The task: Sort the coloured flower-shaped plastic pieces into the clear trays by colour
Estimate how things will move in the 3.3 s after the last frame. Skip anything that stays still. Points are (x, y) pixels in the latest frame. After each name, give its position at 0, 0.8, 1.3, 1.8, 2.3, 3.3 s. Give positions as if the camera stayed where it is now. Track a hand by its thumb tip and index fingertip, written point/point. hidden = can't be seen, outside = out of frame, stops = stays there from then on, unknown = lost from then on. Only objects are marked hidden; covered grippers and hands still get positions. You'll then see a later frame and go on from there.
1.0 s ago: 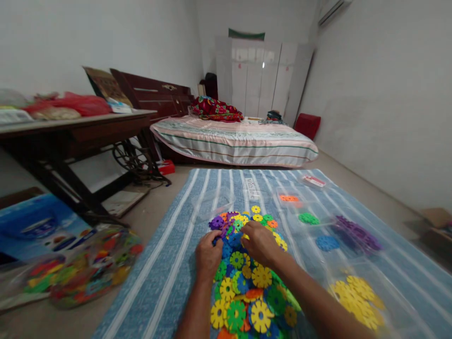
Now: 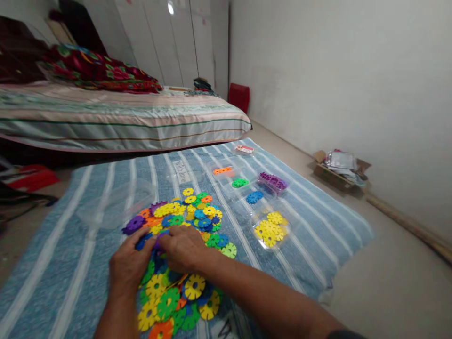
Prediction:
purple flower piece: (157, 244) (169, 243) (187, 241) (220, 234) stops
purple flower piece: (134, 224) (134, 224) (134, 224) (134, 224) (133, 232) (137, 244)
left hand: (154, 236)/(150, 232) (164, 234)/(160, 233) (161, 235)/(160, 235) (134, 246)/(135, 242) (141, 233)/(130, 229) (134, 242)/(141, 240)
right hand: (165, 255)/(162, 245) (174, 257)/(172, 252) (190, 247)/(186, 245) (217, 237)/(212, 236) (215, 237)/(213, 239) (213, 239)/(213, 242)

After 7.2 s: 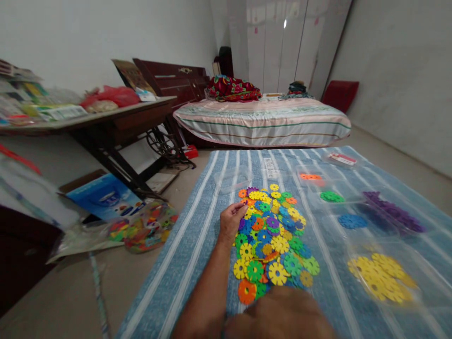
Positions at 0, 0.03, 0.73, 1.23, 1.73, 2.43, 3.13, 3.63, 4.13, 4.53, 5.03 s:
purple flower piece: hidden hidden (265, 216) (333, 195) hidden hidden hidden hidden hidden hidden hidden
purple flower piece: (242, 224) (242, 224) (242, 224) (242, 224) (242, 224) (250, 228) (371, 192) hidden hidden hidden hidden
purple flower piece: (252, 191) (252, 191) (252, 191) (252, 191) (252, 191) (252, 191) (252, 191) (252, 191) (248, 188) (246, 196) (262, 200)
left hand: (247, 207)/(246, 205) (247, 207)/(246, 205) (271, 224)/(268, 210) (259, 208)/(255, 206) (249, 202)/(250, 203) (251, 203)/(260, 208) (236, 202)/(237, 204) stops

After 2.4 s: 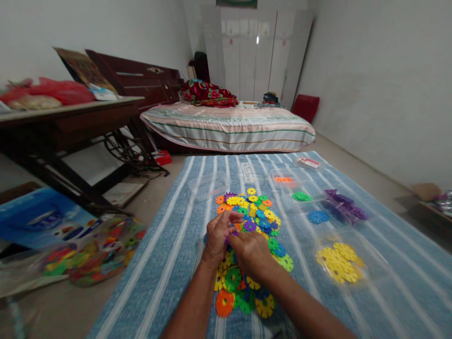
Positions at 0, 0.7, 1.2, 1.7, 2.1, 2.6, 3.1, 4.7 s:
purple flower piece: (229, 238) (331, 193) hidden hidden hidden hidden hidden hidden
purple flower piece: (230, 196) (230, 196) (230, 196) (225, 197) (223, 204) (239, 208) (309, 188) hidden
left hand: (227, 212)/(237, 216) (212, 212)/(214, 215) (214, 214)/(215, 218) (213, 216)/(215, 220) (214, 217)/(215, 220) (214, 215)/(215, 218) stops
right hand: (237, 244)/(232, 245) (328, 204)/(326, 205) (261, 230)/(260, 237) (228, 206)/(228, 200) (224, 207)/(225, 209) (241, 200)/(244, 211) (311, 184)/(306, 189) unknown

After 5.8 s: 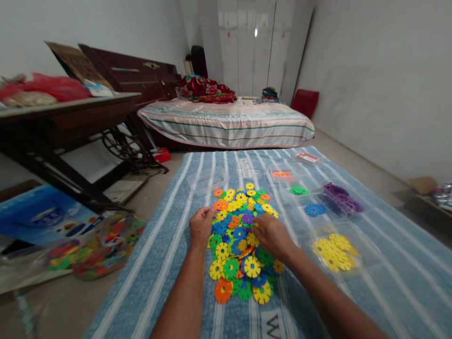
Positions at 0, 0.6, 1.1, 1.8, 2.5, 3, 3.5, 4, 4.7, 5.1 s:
green flower piece: hidden hidden hidden (266, 253) (265, 239) (265, 241) (269, 241) (298, 187) (297, 191) hidden
left hand: (214, 209)/(214, 211) (214, 208)/(213, 210) (213, 207)/(212, 208) (215, 209)/(214, 211) (217, 218)/(217, 218) (242, 247)/(240, 237) (235, 240)/(236, 243) (232, 240)/(237, 240) (236, 242)/(237, 242) (233, 240)/(232, 243)
right hand: (254, 228)/(253, 228) (247, 223)/(247, 230) (317, 192)/(309, 192) (270, 255)/(267, 253) (269, 247)/(264, 237) (266, 246)/(263, 241) (272, 245)/(267, 242) (288, 202)/(287, 198) (267, 240)/(263, 240) (258, 257)/(255, 249)

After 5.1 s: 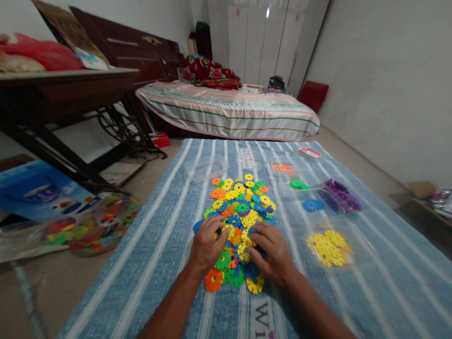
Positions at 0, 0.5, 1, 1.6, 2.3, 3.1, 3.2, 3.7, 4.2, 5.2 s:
yellow flower piece: hidden hidden (247, 250) (244, 246) (305, 230) hidden hidden hidden hidden hidden
yellow flower piece: hidden hidden hidden hidden (249, 235) (249, 235) (249, 235) (248, 238) (273, 220) hidden
left hand: (227, 229)/(226, 233) (239, 238)/(240, 240) (225, 225)/(226, 228) (216, 220)/(215, 222) (216, 221)/(217, 225) (209, 219)/(209, 222) (208, 219)/(209, 222) (210, 221)/(210, 225) stops
right hand: (252, 248)/(249, 240) (257, 240)/(252, 240) (299, 246)/(297, 241) (249, 253)/(245, 254) (312, 236)/(308, 235) (242, 256)/(243, 253) (243, 255)/(243, 253) (242, 258)/(241, 254) (277, 226)/(274, 228) (244, 257)/(241, 257)

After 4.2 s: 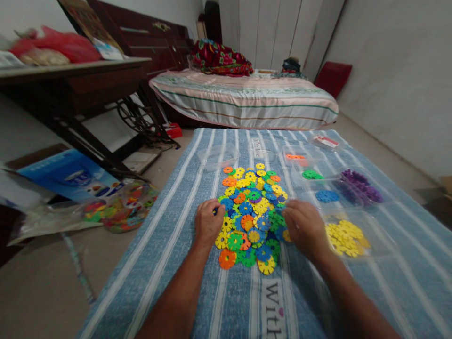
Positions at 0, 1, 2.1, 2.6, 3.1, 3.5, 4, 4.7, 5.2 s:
green flower piece: (235, 242) (235, 242) (235, 242) (234, 239) (273, 201) hidden hidden hidden hidden
blue flower piece: hidden hidden hidden hidden (263, 252) (263, 252) (263, 254) (286, 224) hidden
right hand: (288, 213)/(284, 214) (254, 239)/(250, 239) (254, 255)/(248, 249) (237, 245)/(234, 244) (278, 197)/(275, 203) (287, 197)/(285, 200) (264, 266)/(263, 255) (291, 226)/(286, 226) (291, 228)/(285, 227)

